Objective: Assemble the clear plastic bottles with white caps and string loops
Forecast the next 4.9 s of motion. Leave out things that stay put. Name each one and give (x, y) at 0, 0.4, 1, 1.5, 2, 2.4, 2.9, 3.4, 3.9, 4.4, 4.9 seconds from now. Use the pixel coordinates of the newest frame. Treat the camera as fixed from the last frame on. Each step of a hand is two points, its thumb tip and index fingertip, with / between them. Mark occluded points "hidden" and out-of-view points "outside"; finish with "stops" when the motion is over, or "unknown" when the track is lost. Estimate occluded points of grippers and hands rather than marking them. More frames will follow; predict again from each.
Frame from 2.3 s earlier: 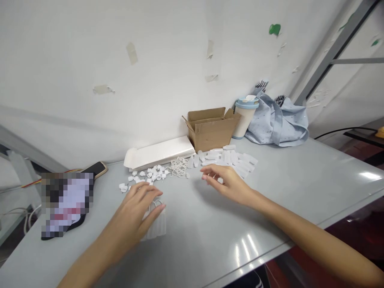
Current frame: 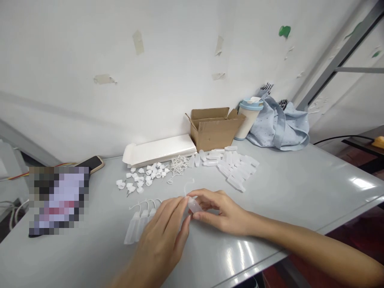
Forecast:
clear plastic bottle: (194, 206) (195, 205) (195, 209) (197, 218) (194, 217) (169, 212) (167, 220) (177, 216) stops
clear plastic bottle: hidden hidden hidden hidden hidden hidden hidden hidden hidden (206, 173) (195, 199)
white cap with string loop: (188, 198) (190, 194) (192, 199) (192, 203) (192, 202) (179, 205) (166, 207) (177, 204) (177, 204) hidden hidden
left hand: (187, 217)/(193, 200) (189, 219)/(196, 201) (198, 226)/(196, 206) (196, 226)/(197, 205) (192, 223)/(197, 205) (170, 218)/(175, 200) (167, 227)/(173, 211) (167, 189)/(170, 185) (170, 180)/(171, 182) (186, 217)/(194, 223) (171, 202)/(173, 206)
right hand: (195, 217)/(185, 199) (196, 210)/(187, 195) (190, 226)/(198, 203) (198, 208)/(187, 210) (193, 215)/(191, 209) (190, 210)/(189, 202) (193, 201)/(193, 196) (211, 170)/(209, 166) (217, 167)/(208, 162) (209, 175)/(203, 170) (199, 198)/(193, 188)

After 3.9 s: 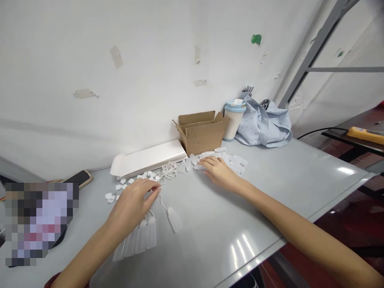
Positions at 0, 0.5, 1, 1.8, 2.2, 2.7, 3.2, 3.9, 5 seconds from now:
clear plastic bottle: hidden (196, 177) (187, 205) (183, 213) (181, 216) (183, 215) (187, 216) (186, 212) (191, 207)
white cap with string loop: (170, 210) hidden hidden hidden hidden hidden hidden hidden (174, 201)
white cap with string loop: hidden hidden (165, 208) (176, 208) (175, 212) (177, 210) (180, 216) (181, 211) (185, 195)
left hand: (159, 189)/(161, 190) (176, 225)/(185, 230) (160, 212)/(163, 215) (170, 217)/(177, 212) (170, 214)/(176, 215) (170, 223)/(177, 217) (179, 220)/(182, 222) (172, 218)/(177, 211) (182, 229)/(177, 211)
right hand: (207, 170)/(198, 166) (200, 178)/(193, 175) (188, 204)/(182, 194) (181, 225)/(174, 205) (182, 226)/(173, 210) (182, 226)/(177, 211) (185, 229)/(181, 216) (184, 222)/(175, 211) (183, 198)/(180, 203)

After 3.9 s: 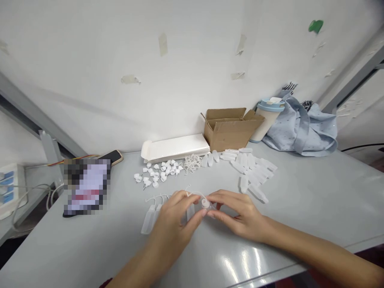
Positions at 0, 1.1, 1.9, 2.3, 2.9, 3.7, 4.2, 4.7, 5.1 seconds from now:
clear plastic bottle: (190, 212) (204, 206) (200, 207) (200, 209) (185, 212) (184, 221) (183, 221) (191, 219) (191, 219)
clear plastic bottle: (210, 206) (215, 201) (217, 205) (218, 207) (212, 199) (192, 215) (198, 214) stops
white cap with string loop: hidden (201, 192) (198, 193) (196, 194) hidden hidden hidden (186, 205) (186, 205)
white cap with string loop: (205, 203) (210, 189) (210, 193) (209, 195) (206, 191) (190, 203) stops
left hand: (199, 208)/(203, 202) (208, 220)/(205, 202) (197, 219)/(200, 196) (198, 219)/(202, 191) (181, 220)/(191, 201) (173, 231)/(183, 223) (180, 230)/(184, 217) (184, 180)/(183, 182) (187, 167)/(187, 174)
right hand: (213, 214)/(204, 202) (213, 191)/(208, 195) (215, 197)/(209, 198) (215, 199)/(209, 199) (210, 194)/(208, 195) (189, 208)/(196, 210) (195, 209)/(195, 197) (225, 169)/(227, 171) (212, 161)/(206, 163)

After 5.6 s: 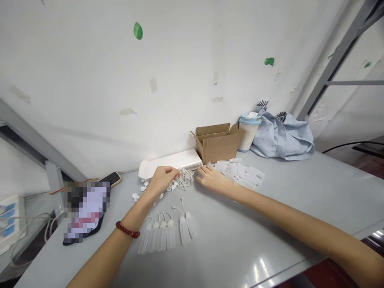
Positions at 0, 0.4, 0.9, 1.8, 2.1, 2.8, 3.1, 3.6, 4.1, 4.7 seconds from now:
clear plastic bottle: hidden (199, 171) (202, 180) (199, 191) (197, 196) (201, 213) (199, 215) (199, 212) (201, 206) (197, 223)
white cap with string loop: (181, 172) (182, 182) (182, 184) (185, 199) (186, 199) (192, 209) (193, 210) (193, 207) (196, 203) (193, 212)
left hand: (178, 172)/(179, 179) (182, 180)/(181, 187) (182, 183)/(181, 191) (183, 200)/(182, 206) (185, 201)/(187, 210) (193, 209)/(193, 213) (196, 211)/(195, 221) (195, 209)/(196, 213) (192, 218)/(194, 208) (183, 239)/(193, 237)
right hand: (201, 178)/(200, 180) (208, 173)/(202, 175) (209, 184)/(209, 188) (205, 194)/(211, 191) (203, 200)/(208, 197) (197, 222)/(195, 212) (198, 225)/(191, 202) (198, 220)/(191, 206) (201, 209)/(196, 204) (192, 220)/(195, 220)

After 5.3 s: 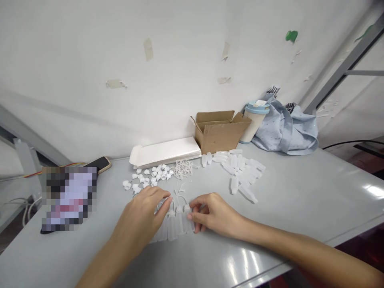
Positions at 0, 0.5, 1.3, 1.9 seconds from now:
clear plastic bottle: hidden hidden (225, 184) (212, 199)
left hand: (168, 197)/(169, 200) (180, 192)/(184, 191) (216, 214)/(218, 221) (204, 226)/(208, 237)
right hand: (188, 216)/(189, 217) (208, 178)/(205, 178) (232, 186)/(221, 186) (218, 206)/(207, 201)

